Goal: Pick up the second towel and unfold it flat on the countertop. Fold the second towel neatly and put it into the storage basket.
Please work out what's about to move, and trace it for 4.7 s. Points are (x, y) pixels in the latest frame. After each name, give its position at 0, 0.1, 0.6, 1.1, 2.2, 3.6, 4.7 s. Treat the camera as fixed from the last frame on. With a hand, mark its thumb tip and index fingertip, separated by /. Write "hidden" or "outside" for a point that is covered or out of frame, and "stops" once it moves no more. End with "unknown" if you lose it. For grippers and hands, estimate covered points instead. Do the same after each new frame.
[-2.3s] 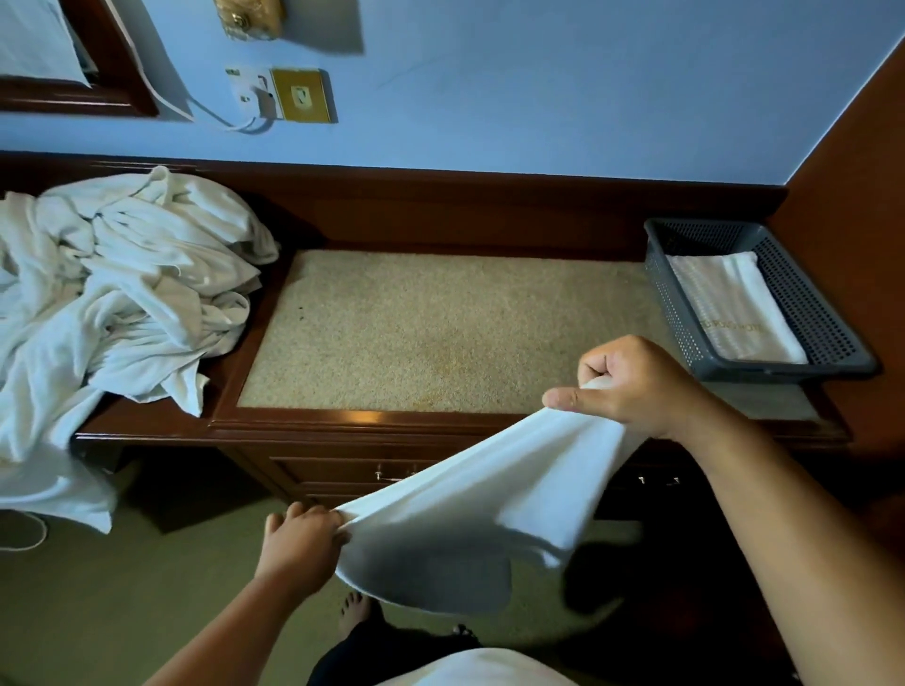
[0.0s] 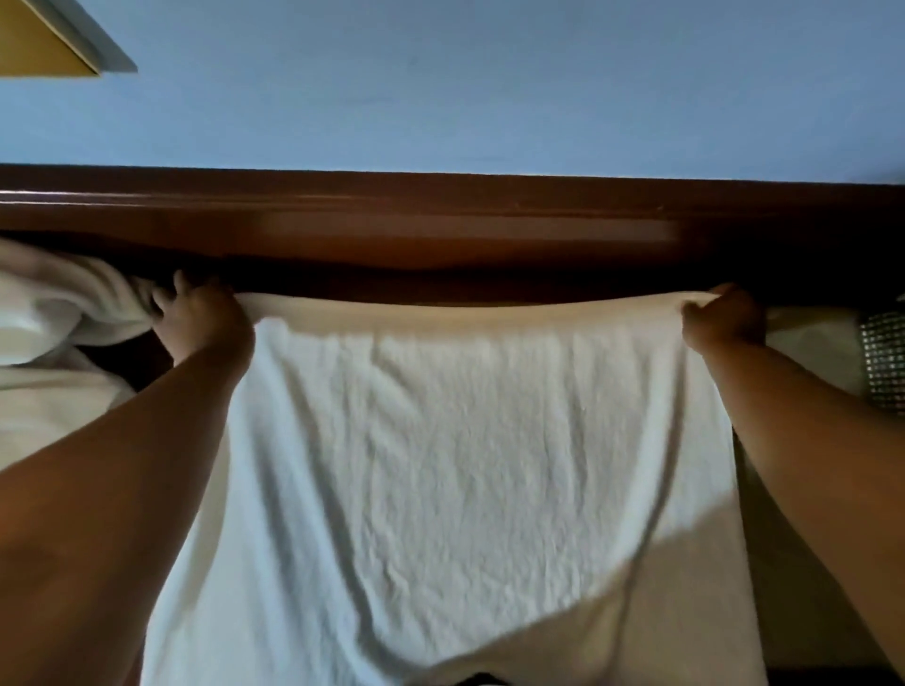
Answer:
white hotel towel with gold lettering: (467, 523) (471, 529) (465, 549) (458, 565) (499, 560) (491, 607) (382, 653)
left hand: (221, 309)/(209, 298) (237, 320)/(221, 294) (430, 486)/(447, 459) outside/(543, 659) (530, 561)/(520, 513) outside/(374, 680) (199, 633)/(188, 619)
right hand: (689, 304)/(706, 303) (685, 315)/(728, 314) (713, 526)/(741, 553) outside (714, 425)/(729, 425) outside/(620, 622) (222, 558)/(145, 562)

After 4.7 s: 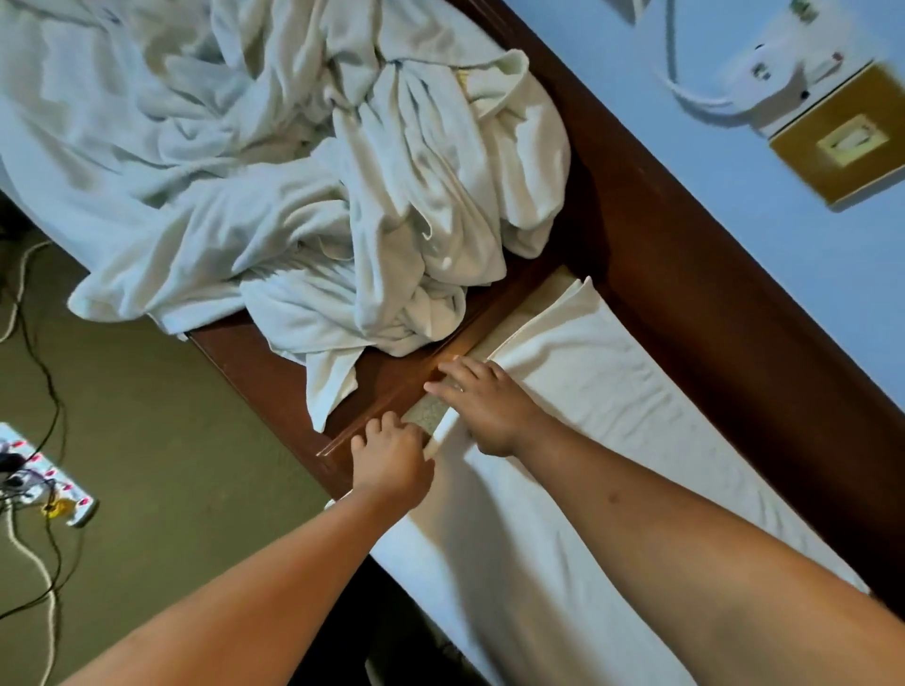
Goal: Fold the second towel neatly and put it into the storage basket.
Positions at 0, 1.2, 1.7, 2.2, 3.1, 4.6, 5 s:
white hotel towel with gold lettering: (580, 580) (652, 664) (653, 668) outside (675, 651) (676, 650) (663, 658)
left hand: (430, 455)/(416, 440) outside outside outside (546, 652)/(551, 586) outside/(667, 600) outside/(629, 616)
right hand: (480, 424)/(435, 381) (717, 576)/(724, 545) outside outside (576, 652)/(602, 600) outside outside

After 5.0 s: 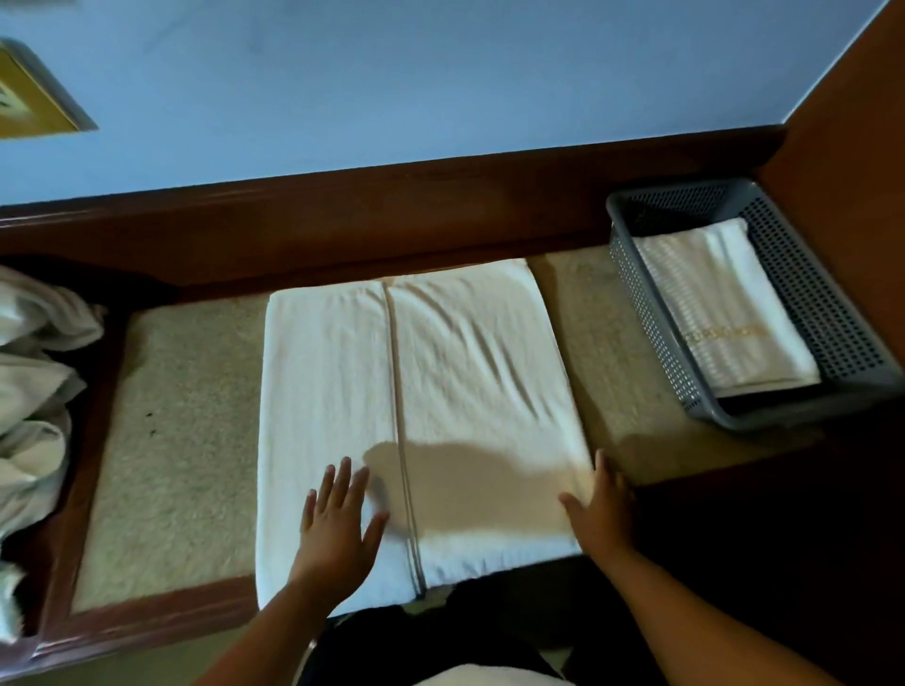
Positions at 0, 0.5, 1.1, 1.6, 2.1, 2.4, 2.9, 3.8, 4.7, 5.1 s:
white hotel towel with gold lettering: (421, 453) (410, 474) (342, 508) (334, 488) (351, 465) (351, 451) (347, 419) (338, 409) (342, 418) (350, 436)
left hand: (386, 506)/(359, 461) (299, 591)/(292, 540) outside/(171, 649) (286, 610)/(285, 562) (309, 525)/(281, 491) (306, 507)/(288, 479) (310, 337)/(292, 340) (266, 304)/(270, 302) (278, 300)/(270, 306) (320, 464)/(320, 427)
right hand: (560, 504)/(599, 465) (534, 554)/(549, 519) outside/(271, 629) (397, 609)/(384, 575) (417, 497)/(402, 472) (407, 438)/(389, 417) (349, 307)/(321, 292) (300, 296)/(305, 295) (350, 318)/(375, 279) (372, 423)/(387, 377)

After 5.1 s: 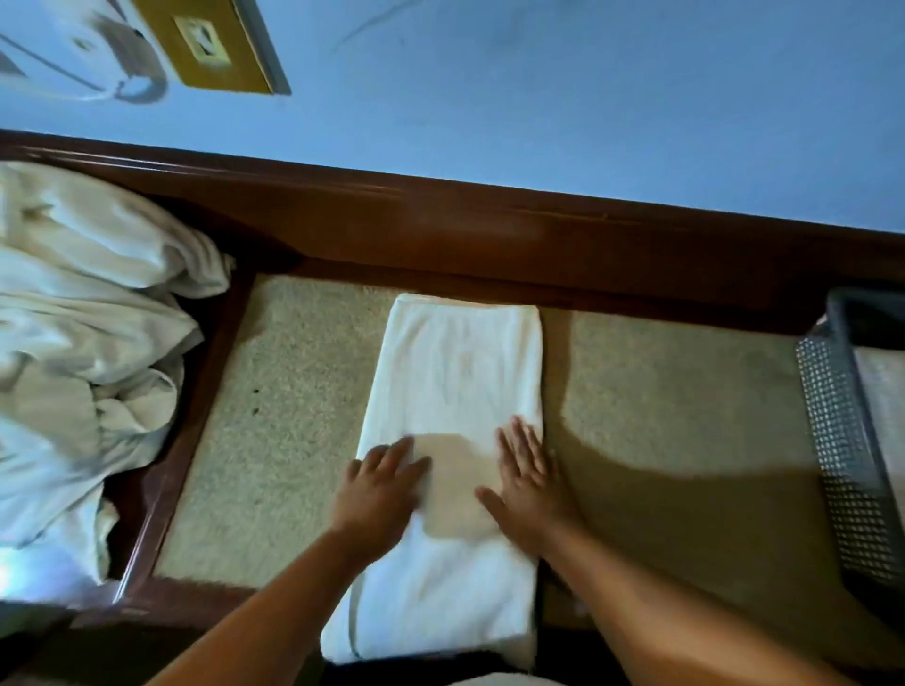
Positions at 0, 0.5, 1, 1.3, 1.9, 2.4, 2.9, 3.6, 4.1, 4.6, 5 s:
white hotel towel with gold lettering: (450, 488) (443, 516) (439, 525) (436, 538) (432, 587) (427, 639) outside outside outside (445, 489) (453, 436)
left hand: (411, 508)/(419, 465) (383, 595)/(344, 615) (371, 662)/outside (346, 677)/outside outside outside outside outside (316, 668)/(334, 683) (366, 395)/(370, 390) (384, 336)/(376, 338)
right hand: (480, 486)/(500, 430) (484, 608)/(507, 547) (481, 680)/(522, 675) outside outside outside outside outside outside (569, 433)/(561, 380) (531, 356)/(532, 346)

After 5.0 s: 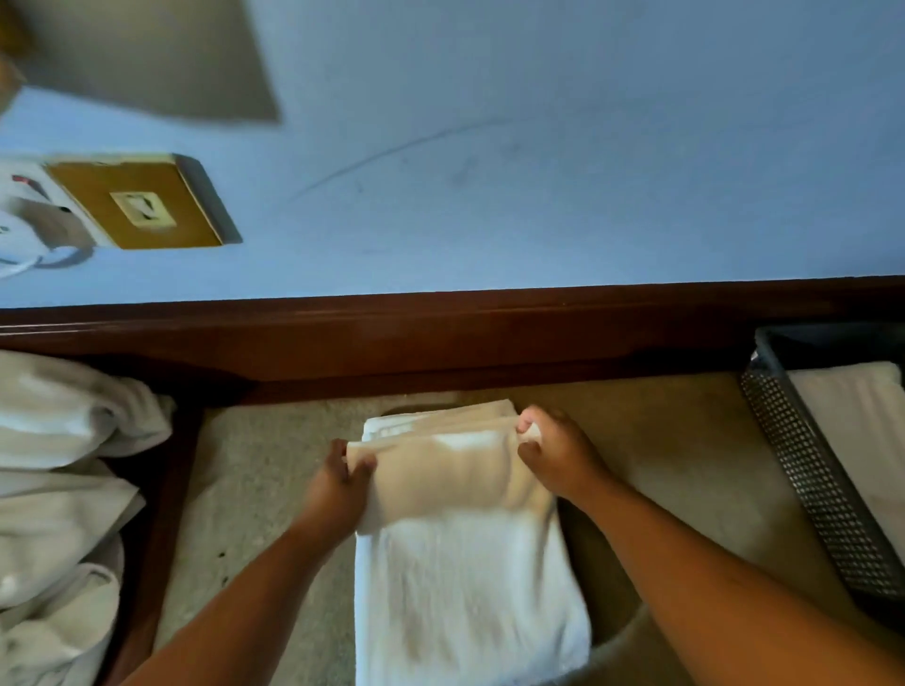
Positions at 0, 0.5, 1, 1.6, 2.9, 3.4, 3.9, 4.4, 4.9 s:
white hotel towel with gold lettering: (464, 552) (454, 524) (456, 461) (422, 566) (426, 610) (425, 608) (424, 597) (426, 592) (421, 603)
left hand: (369, 457)/(360, 459) (369, 425)/(355, 428) (392, 398)/(377, 386) outside/(326, 684) outside/(396, 643) outside/(326, 624) (416, 639)/(384, 559) (397, 511)/(378, 458) (365, 651)/(313, 587)
right hand: (522, 446)/(520, 435) (501, 416)/(509, 400) (536, 377)/(536, 360) outside/(526, 661) outside/(451, 646) (524, 668)/(584, 624) (464, 629)/(490, 562) (433, 493)/(450, 444) (470, 625)/(524, 584)

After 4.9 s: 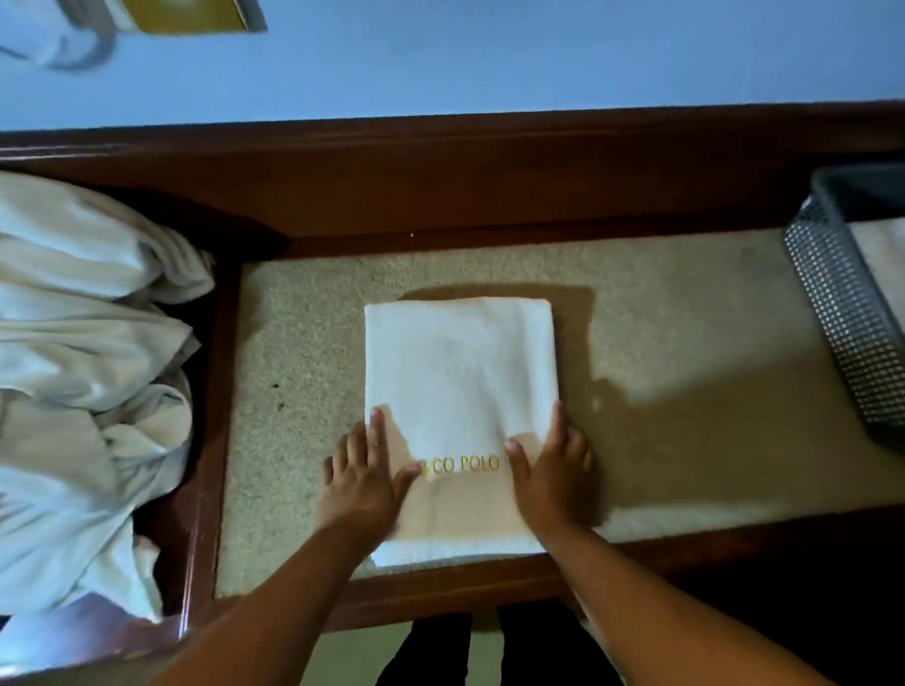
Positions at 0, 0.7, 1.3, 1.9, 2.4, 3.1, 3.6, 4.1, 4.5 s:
white hotel towel with gold lettering: (461, 424) (677, 408) outside outside outside outside outside outside outside
left hand: (413, 456)/(362, 410) (568, 412)/(576, 386) outside outside outside outside outside outside/(904, 365) (608, 407)/(592, 381)
right hand: (506, 442)/(557, 414) (735, 407)/(743, 372) outside outside outside outside outside outside (818, 421)/(815, 364)

